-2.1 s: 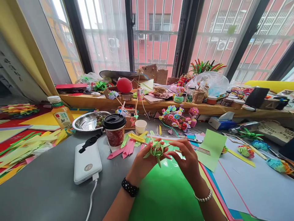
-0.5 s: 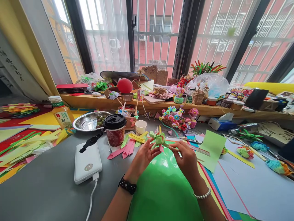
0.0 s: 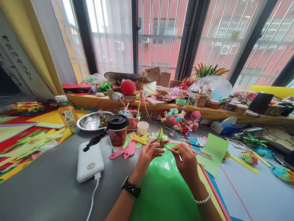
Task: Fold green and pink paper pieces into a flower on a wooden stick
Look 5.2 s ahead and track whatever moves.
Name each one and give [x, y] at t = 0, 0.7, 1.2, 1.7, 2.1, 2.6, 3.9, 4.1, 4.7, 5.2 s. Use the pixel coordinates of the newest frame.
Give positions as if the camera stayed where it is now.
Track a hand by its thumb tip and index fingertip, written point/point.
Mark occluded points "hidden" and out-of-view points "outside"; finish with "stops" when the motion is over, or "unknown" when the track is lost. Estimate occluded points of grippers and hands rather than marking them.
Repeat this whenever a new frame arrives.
green and pink paper flower: [161, 139] [164, 143] [163, 147] [162, 148] [164, 153] [166, 152] [166, 153] stops
wooden stick: [183, 156] [183, 155] [181, 157] [180, 160] [185, 159] [187, 157] [188, 160] stops
left hand: [157, 143]/[158, 140] [162, 150]/[159, 141] [166, 156]/[166, 148] [161, 153]/[165, 152] [160, 150]/[161, 151] [163, 153]/[162, 147] [163, 153]/[165, 152] [163, 153]/[165, 151] [164, 155]/[166, 153] [163, 156]/[166, 156]
right hand: [172, 150]/[171, 153] [177, 149]/[174, 152] [173, 151]/[171, 154] [169, 154]/[167, 157] [174, 149]/[173, 143] [173, 152]/[170, 148] [172, 155]/[167, 150] [172, 155]/[167, 149] [172, 155]/[166, 151] [169, 157]/[168, 154]

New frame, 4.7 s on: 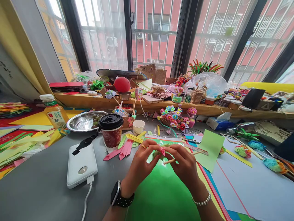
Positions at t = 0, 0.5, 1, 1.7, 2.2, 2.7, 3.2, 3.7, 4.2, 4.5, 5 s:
green and pink paper flower: [162, 152] [161, 153] [161, 153] [163, 156] [166, 177] [165, 176] [166, 173] [166, 172] stops
wooden stick: [184, 157] [184, 158] [183, 158] [183, 157] [179, 161] [179, 162] [178, 159] [178, 158] stops
left hand: [160, 154]/[162, 152] [159, 155]/[162, 155] [159, 156]/[163, 156] [160, 156]/[164, 157] [167, 170]/[165, 167] [167, 167]/[163, 164] [166, 164]/[162, 161] [166, 162]/[164, 159] [166, 160]/[162, 159] stops
right hand: [168, 154]/[162, 150] [166, 156]/[164, 153] [166, 156]/[165, 154] [166, 156]/[165, 156] [165, 166]/[169, 166] [166, 163]/[168, 163] [165, 161]/[169, 161] [165, 159]/[168, 159] [165, 159]/[168, 159] [166, 161]/[168, 160] [166, 158]/[168, 158]

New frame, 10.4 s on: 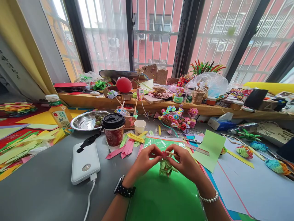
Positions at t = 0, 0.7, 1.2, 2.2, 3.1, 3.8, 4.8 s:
green and pink paper flower: [166, 165] [166, 167] [166, 165] [167, 164] [166, 167] [163, 159] [160, 156]
wooden stick: [177, 155] [177, 156] [178, 155] [178, 155] [182, 157] [182, 152] [181, 153]
left hand: [164, 156]/[161, 156] [165, 157]/[163, 157] [165, 156]/[163, 156] [165, 156]/[163, 156] [165, 158]/[163, 159] [167, 159]/[167, 156] [168, 158]/[167, 153]
right hand: [167, 157]/[166, 155] [166, 158]/[167, 157] [167, 155]/[167, 156] [168, 155]/[170, 159] [167, 157]/[162, 156] [169, 151]/[168, 150] [168, 151]/[164, 150]

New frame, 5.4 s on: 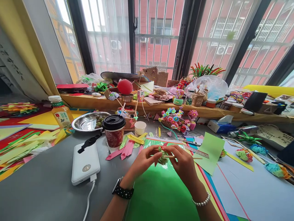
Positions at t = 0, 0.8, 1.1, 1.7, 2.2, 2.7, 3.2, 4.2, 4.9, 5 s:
green and pink paper flower: [162, 157] [161, 160] [162, 159] [163, 159] [163, 159] [163, 159] [160, 160] [160, 164] stops
left hand: [162, 152]/[164, 149] [160, 152]/[159, 153] [160, 151]/[160, 151] [160, 150]/[160, 151] [160, 152]/[158, 153] [160, 151]/[159, 151] [158, 149]/[156, 151] [161, 153]/[158, 155] stops
right hand: [168, 153]/[162, 150] [166, 158]/[161, 158] [167, 157]/[163, 157] [167, 156]/[164, 157] [168, 156]/[164, 156] [169, 155]/[166, 152] [167, 156]/[163, 156] [166, 159]/[161, 155] [164, 161]/[158, 158] [164, 161]/[158, 159]

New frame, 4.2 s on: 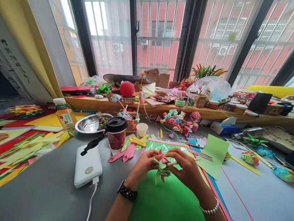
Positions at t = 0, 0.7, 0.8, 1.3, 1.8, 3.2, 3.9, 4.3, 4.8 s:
green and pink paper flower: [163, 167] [162, 166] [161, 167] [164, 153] [168, 154] [167, 153] [161, 152] [160, 150] [163, 153]
wooden stick: [185, 161] [183, 165] [183, 165] [188, 157] [190, 158] [188, 160] [184, 146] [185, 159] [186, 161]
left hand: [164, 156]/[160, 157] [162, 154]/[159, 156] [162, 155]/[159, 156] [162, 154]/[161, 154] [165, 162]/[170, 162] [168, 164]/[163, 141] [163, 162]/[160, 143] [165, 155]/[159, 145] [167, 158]/[160, 147]
right hand: [168, 161]/[163, 157] [167, 164]/[160, 161] [167, 164]/[160, 162] [177, 153]/[173, 151] [173, 155]/[175, 158] [169, 158]/[168, 161] [187, 151]/[181, 142] [177, 156]/[174, 157] [171, 157]/[170, 155]

